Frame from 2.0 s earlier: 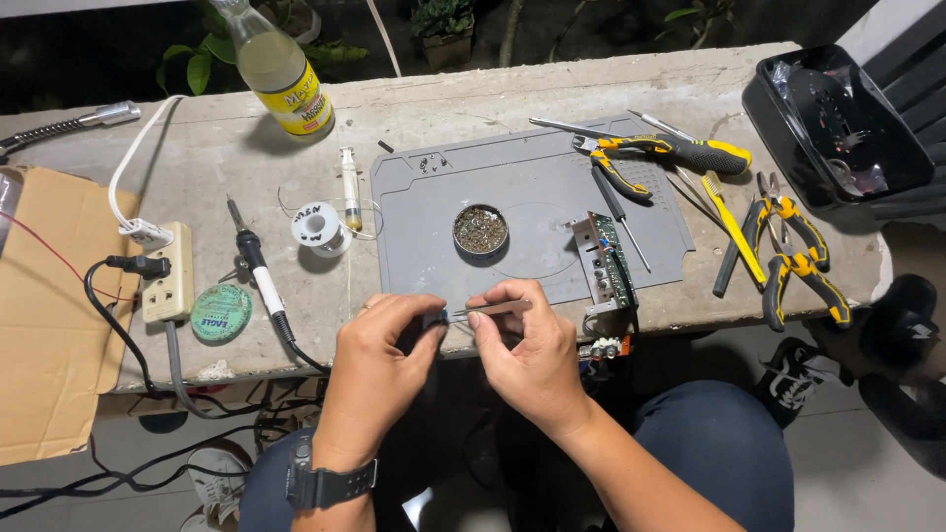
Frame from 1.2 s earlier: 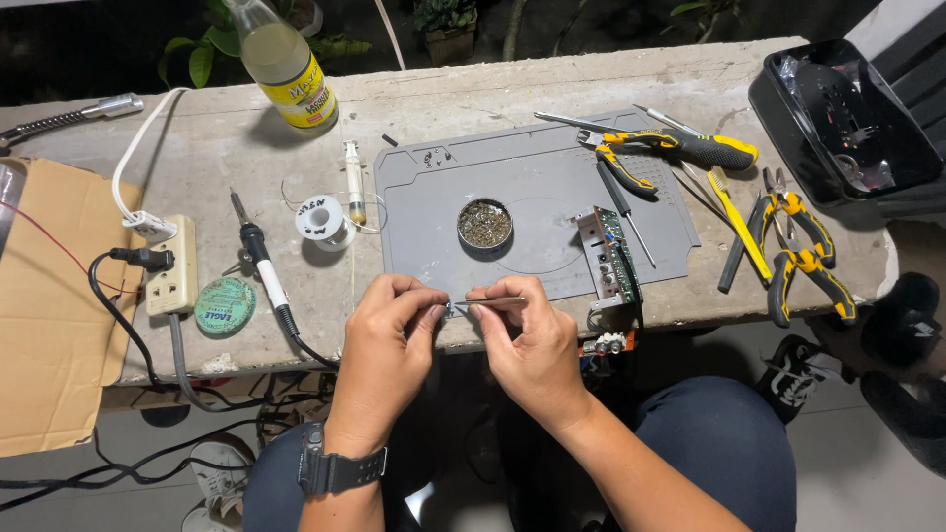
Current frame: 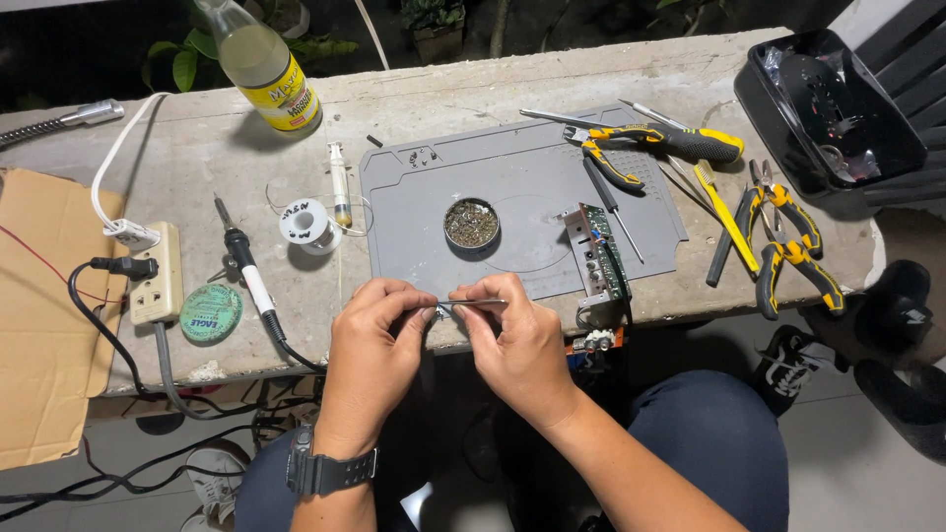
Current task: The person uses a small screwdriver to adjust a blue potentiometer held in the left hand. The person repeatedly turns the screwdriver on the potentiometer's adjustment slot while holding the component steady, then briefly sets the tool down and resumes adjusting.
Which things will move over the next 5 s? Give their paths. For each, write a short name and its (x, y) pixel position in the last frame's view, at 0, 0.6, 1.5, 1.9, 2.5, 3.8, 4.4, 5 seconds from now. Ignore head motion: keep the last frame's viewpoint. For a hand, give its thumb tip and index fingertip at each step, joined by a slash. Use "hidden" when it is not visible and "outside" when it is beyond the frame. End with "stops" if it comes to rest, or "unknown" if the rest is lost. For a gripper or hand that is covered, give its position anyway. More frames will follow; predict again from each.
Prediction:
right hand: (460, 308)/(471, 296) (457, 307)/(469, 297) (457, 303)/(471, 295) (456, 305)/(470, 300) (456, 305)/(460, 300) (456, 315)/(466, 306) (452, 315)/(467, 304) (451, 315)/(455, 310)

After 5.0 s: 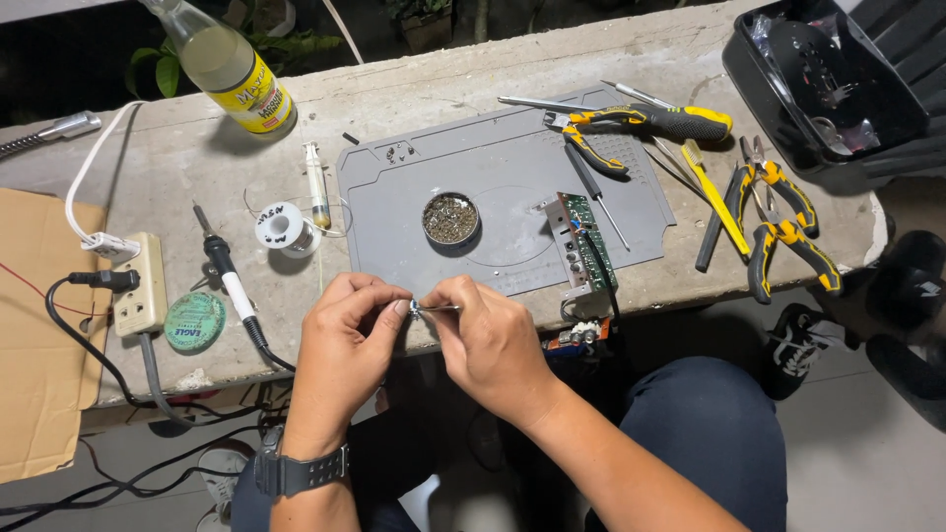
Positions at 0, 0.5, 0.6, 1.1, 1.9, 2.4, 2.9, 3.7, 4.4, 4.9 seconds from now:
small blue potentiometer: (414, 307) (412, 309) (412, 309) (411, 307) (422, 318) (428, 313) (432, 313) stops
slim silver metal screwdriver tool: (439, 309) (450, 303) (448, 306) (448, 304) (493, 317) (490, 334) (484, 350) (490, 340) (497, 328) (497, 330)
left hand: (403, 304)/(410, 296) (402, 308)/(409, 298) (400, 308)/(409, 298) (412, 313)/(408, 300) (426, 326)/(417, 306) (428, 323)/(415, 303) (430, 323)/(416, 292) (429, 322)/(421, 297) stops
right hand: (432, 312)/(434, 307) (437, 309)/(447, 298) (435, 311)/(444, 301) (436, 309)/(445, 296) (455, 324)/(476, 307) (452, 333)/(470, 322) (452, 338)/(464, 334) (456, 333)/(470, 327) (459, 330)/(475, 320) (460, 330)/(479, 321)

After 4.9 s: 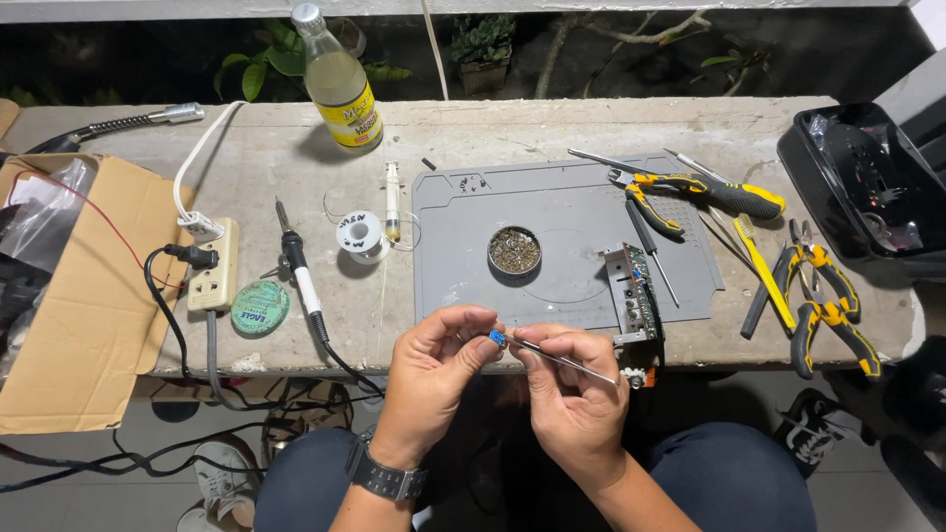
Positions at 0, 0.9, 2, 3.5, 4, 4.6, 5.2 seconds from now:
slim silver metal screwdriver tool: (563, 361) (565, 356) (571, 349) (570, 356) (570, 354) (569, 350) (571, 342)

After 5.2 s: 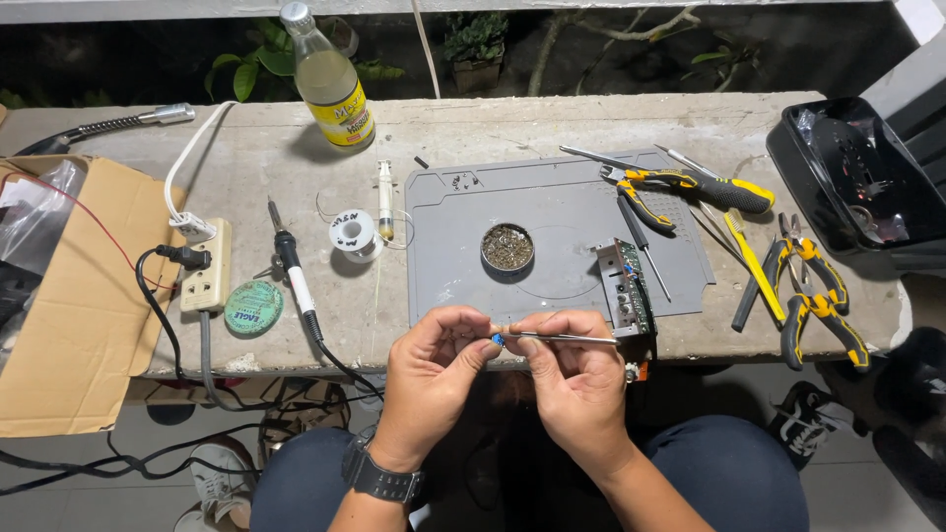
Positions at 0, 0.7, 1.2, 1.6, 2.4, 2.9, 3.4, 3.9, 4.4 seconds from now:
small blue potentiometer: (497, 340) (486, 322) (494, 328) (492, 333) (491, 326) (495, 325) (497, 328) (494, 330) (488, 331)
slim silver metal screwdriver tool: (563, 337) (568, 330) (563, 345) (564, 353) (548, 375) (549, 375) (552, 375) (543, 378) (536, 380)
left hand: (492, 343)/(486, 326) (485, 330)/(484, 302) (485, 330)/(487, 317) (493, 341)/(491, 319) (492, 333)/(496, 315) (496, 334)/(494, 311) (500, 337)/(499, 317) (491, 335)/(493, 317) (486, 334)/(491, 321)
right hand: (526, 342)/(545, 331) (535, 333)/(556, 321) (525, 347)/(547, 333) (527, 350)/(548, 342) (521, 361)/(536, 360) (521, 364)/(536, 360) (522, 366)/(539, 359) (521, 368)/(531, 361) (512, 367)/(521, 365)

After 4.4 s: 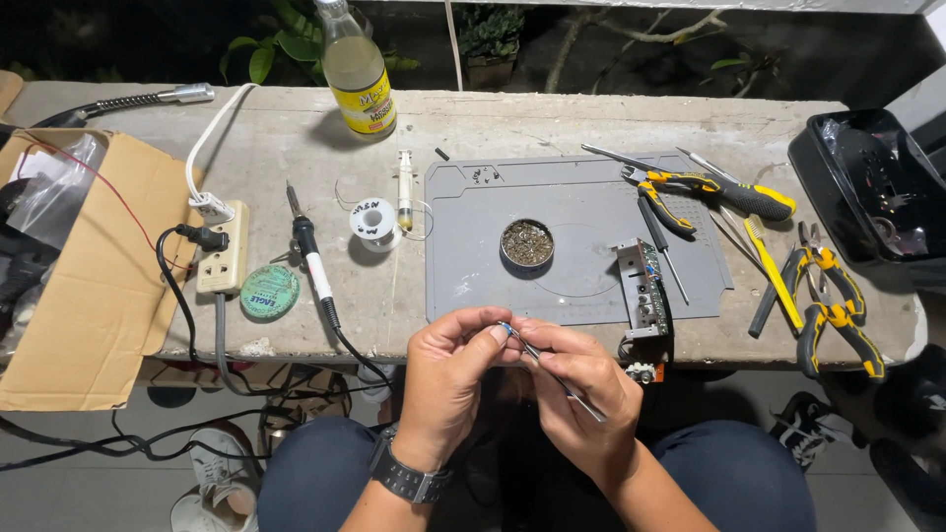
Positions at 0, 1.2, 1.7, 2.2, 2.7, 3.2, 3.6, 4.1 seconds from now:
left hand: (503, 329)/(508, 317) (496, 328)/(502, 319) (502, 330)/(506, 321) (500, 329)/(505, 318) (505, 330)/(503, 322) (501, 337)/(498, 331) (497, 340)/(499, 335) (504, 345)/(507, 342)
right hand: (533, 363)/(545, 361) (524, 363)/(533, 369) (531, 363)/(542, 363) (532, 364)/(549, 360) (528, 367)/(541, 369) (522, 374)/(538, 377) (525, 373)/(533, 379) (543, 363)/(547, 362)

